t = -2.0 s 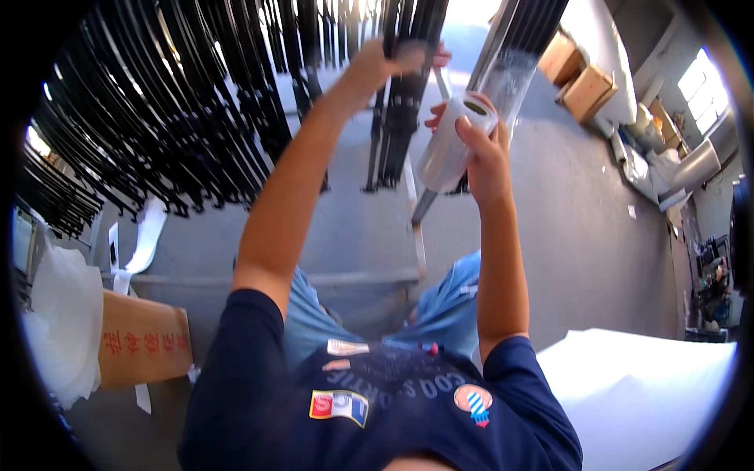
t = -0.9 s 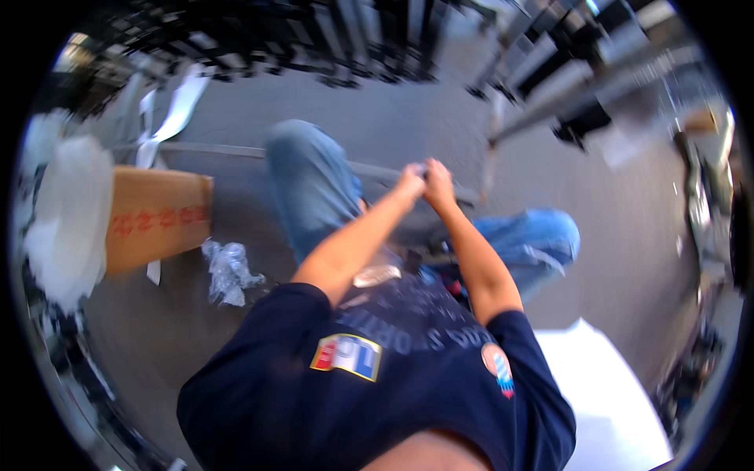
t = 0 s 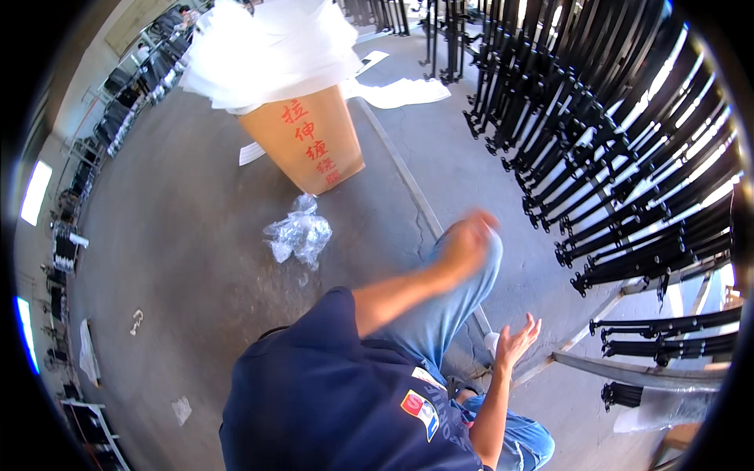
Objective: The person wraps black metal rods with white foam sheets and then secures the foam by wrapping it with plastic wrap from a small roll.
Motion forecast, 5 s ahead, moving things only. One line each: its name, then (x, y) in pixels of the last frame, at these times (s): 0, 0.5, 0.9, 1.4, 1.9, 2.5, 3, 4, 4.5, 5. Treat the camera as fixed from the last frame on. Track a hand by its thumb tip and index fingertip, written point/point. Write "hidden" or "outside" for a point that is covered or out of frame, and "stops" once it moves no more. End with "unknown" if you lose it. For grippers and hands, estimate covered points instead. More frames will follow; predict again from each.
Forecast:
cardboard box with red lettering: (306, 139) (306, 138) (306, 138) (329, 173) (354, 237) (336, 207) stops
pile of large white foam sheets: (271, 49) (271, 49) (271, 52) (291, 75) (296, 117) (361, 171) stops
long white foam strip: hidden hidden hidden hidden hidden (394, 101) (388, 138) (564, 336) (548, 393) (486, 378)
stack of white foam strips: hidden hidden hidden hidden (360, 11) (360, 11) hidden hidden hidden (360, 260)
left hand: (484, 229)/(490, 232) (283, 114)/(273, 100) (278, 105)/(271, 91) (301, 138)/(299, 134) (324, 229)/(326, 211) (348, 62)/(347, 57) (360, 122)/(367, 112) (549, 323)/(600, 302) (564, 358)/(566, 362) (365, 259)/(372, 227)
right hand: (511, 329)/(531, 314) (471, 261)/(475, 243) (466, 263)/(470, 246) (464, 249)/(468, 228) (476, 219)/(525, 178) (407, 160)/(434, 110) (424, 138)/(470, 102) (586, 411)/(590, 399) (562, 398)/(599, 373) (528, 398)/(524, 391)

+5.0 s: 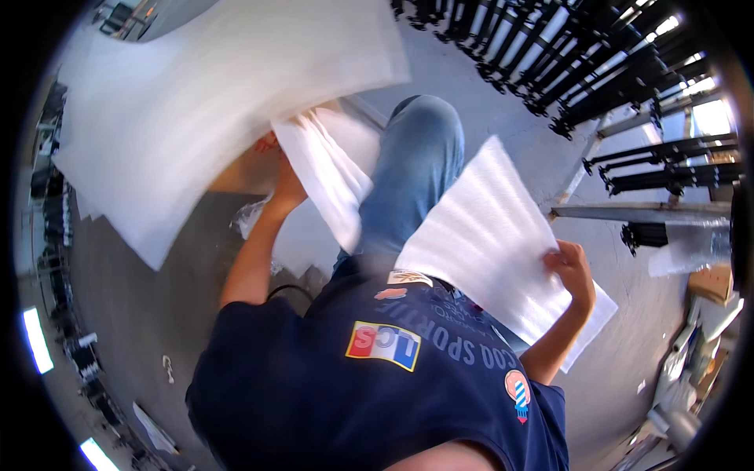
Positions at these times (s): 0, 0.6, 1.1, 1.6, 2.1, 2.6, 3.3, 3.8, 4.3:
long white foam strip: (501, 253) (564, 213) (485, 151) (471, 168) (460, 170) (468, 185) (425, 184) (435, 178) (533, 232)
stack of white foam strips: (324, 183) (335, 205) (335, 205) (354, 205) (367, 187) (323, 195) (368, 210) (371, 219) (388, 190)
left hand: (329, 180)/(322, 145) (341, 238)/(338, 238) (278, 232)/(262, 217) (344, 222)/(342, 213) (364, 163)/(362, 164) (267, 223)/(276, 205) (381, 203)/(381, 167) (379, 215)/(387, 204) (341, 177)/(352, 156)
right hand: (551, 262)/(544, 255) (574, 242)/(571, 237) (504, 143)/(501, 142) (492, 169)/(487, 168) (493, 182)/(488, 179) (502, 187)/(498, 185) (443, 176)/(439, 177) (457, 161)/(454, 162) (554, 268)/(550, 257)

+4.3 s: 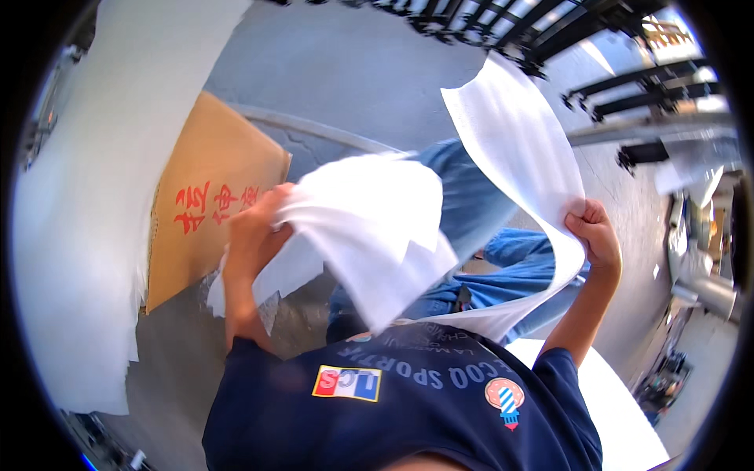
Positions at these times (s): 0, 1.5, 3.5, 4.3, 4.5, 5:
long white foam strip: (530, 188) (532, 227) (574, 160) (593, 129) (592, 130) (613, 136)
stack of white foam strips: (365, 224) (404, 132) (591, 170) stops
bundle of black metal rods: (642, 88) (642, 88) (643, 90) (656, 39) (653, 39) (640, 36)
left hand: (291, 217)/(293, 188) (408, 76)/(396, 68) unknown
right hand: (567, 219)/(558, 209) (564, 213)/(556, 206) (623, 157)/(615, 154) (612, 75)/(613, 84) (616, 73)/(617, 79) (625, 87)/(617, 75)

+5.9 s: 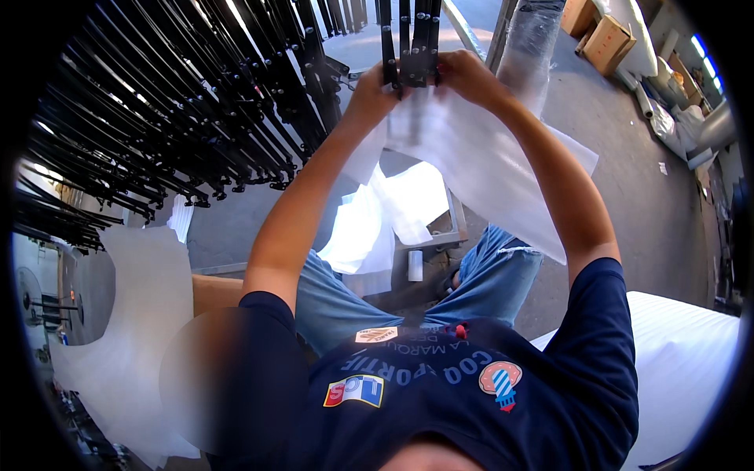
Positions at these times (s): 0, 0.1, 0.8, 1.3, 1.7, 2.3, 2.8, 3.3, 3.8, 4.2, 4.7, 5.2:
long white foam strip: (459, 147) (462, 147) (466, 139) (481, 129) (477, 126) (480, 144) (482, 137) (484, 129) (494, 119) (499, 114) (525, 93) (427, 87)
bundle of black metal rods: (411, 41) (416, 40) (416, 19) (430, 14) (430, 14) (430, 14) (430, 14) (430, 14) (430, 14) (441, 7) (436, 3) outside
left hand: (415, 88)/(408, 68) (417, 89)/(411, 71) (406, 90)/(407, 61) (392, 77)/(393, 62) (377, 81)/(385, 69) (370, 41)/(374, 37) (373, 37)/(377, 36) (368, 37)/(372, 37) (400, 46)/(379, 34) (444, 48)/(427, 31) (432, 46)/(421, 39) (368, 3)/outside
right hand: (437, 75)/(431, 73) (439, 76)/(434, 75) (442, 63)/(440, 71) (454, 50)/(445, 51) (461, 40)/(448, 45) (459, 38)/(450, 41) (461, 27)/(454, 29) (463, 19)/(451, 17) (452, 27)/(438, 14) (468, 20)/(458, 8) (426, 94)/(467, 62) (425, 55)/(413, 33)

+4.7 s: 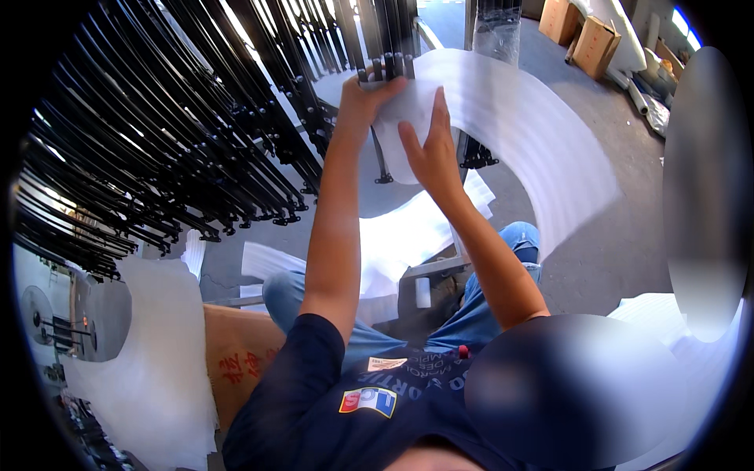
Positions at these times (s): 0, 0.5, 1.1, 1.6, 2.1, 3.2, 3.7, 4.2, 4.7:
long white foam strip: (495, 112) (399, 120) (402, 115) (420, 139) (447, 97) (387, 110) (401, 103) (403, 165) (391, 149)
bundle of black metal rods: (386, 45) (385, 33) (403, 31) (396, 22) (377, 20) (362, 20) (390, 37) hidden hidden
left hand: (402, 82)/(393, 75) (336, 51)/(336, 32) (371, 97)/(342, 82) (445, 70)/(428, 79) (406, 67)/(369, 40) (380, 60)/(368, 61) (374, 70)/(353, 69) (390, 66)/(371, 56) (393, 62)/(373, 58)
right hand: (401, 128)/(436, 92) (394, 92)/(383, 71) (407, 90)/(399, 70) (411, 88)/(400, 73) (405, 102)/(404, 83) (376, 100)/(369, 83) (398, 94)/(385, 83) (396, 92)/(386, 85) (416, 292)/(422, 293)

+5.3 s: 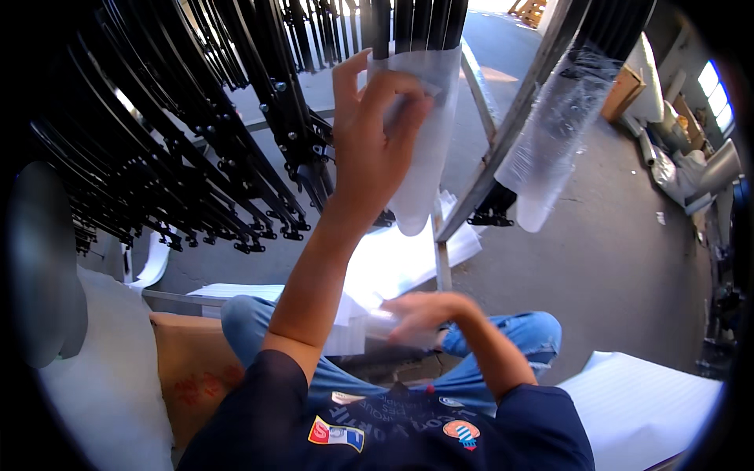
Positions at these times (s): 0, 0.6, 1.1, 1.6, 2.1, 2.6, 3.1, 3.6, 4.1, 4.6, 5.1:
small roll of plastic wrap: (403, 326) (364, 196) (370, 193) (499, 211) (412, 227) (309, 341) (450, 323) (559, 238) (580, 150) (609, 113) hidden
long white foam strip: (422, 135) (385, 219) (395, 224) (407, 200) (411, 272) (411, 272) (411, 272) (411, 272) (435, 227) (407, 197) (327, 209)
bundle of black metal rods: (418, 26) (405, 13) outside outside outside outside outside outside outside outside outside
left hand: (437, 110)/(407, 84) (427, 110)/(417, 98) (436, 133)/(420, 121) (405, 96)/(404, 54) (433, 125)/(420, 91) (385, 87)/(390, 79) (385, 77)/(378, 67) (403, 34)/(392, 23) (449, 58)/(464, 63) (427, 52)/(439, 69) (361, 28)/(406, 65)
right hand: (396, 341)/(391, 318) (515, 113)/(448, 77) (514, 126)/(474, 69) (560, 110)/(485, 75) (523, 97)/(468, 76) (458, 178)/(485, 85) (420, 167)/(466, 94) (450, 109)/(487, 71) (477, 95)/(491, 70) (518, 77)/(547, 75) (419, 19)/(416, 15)

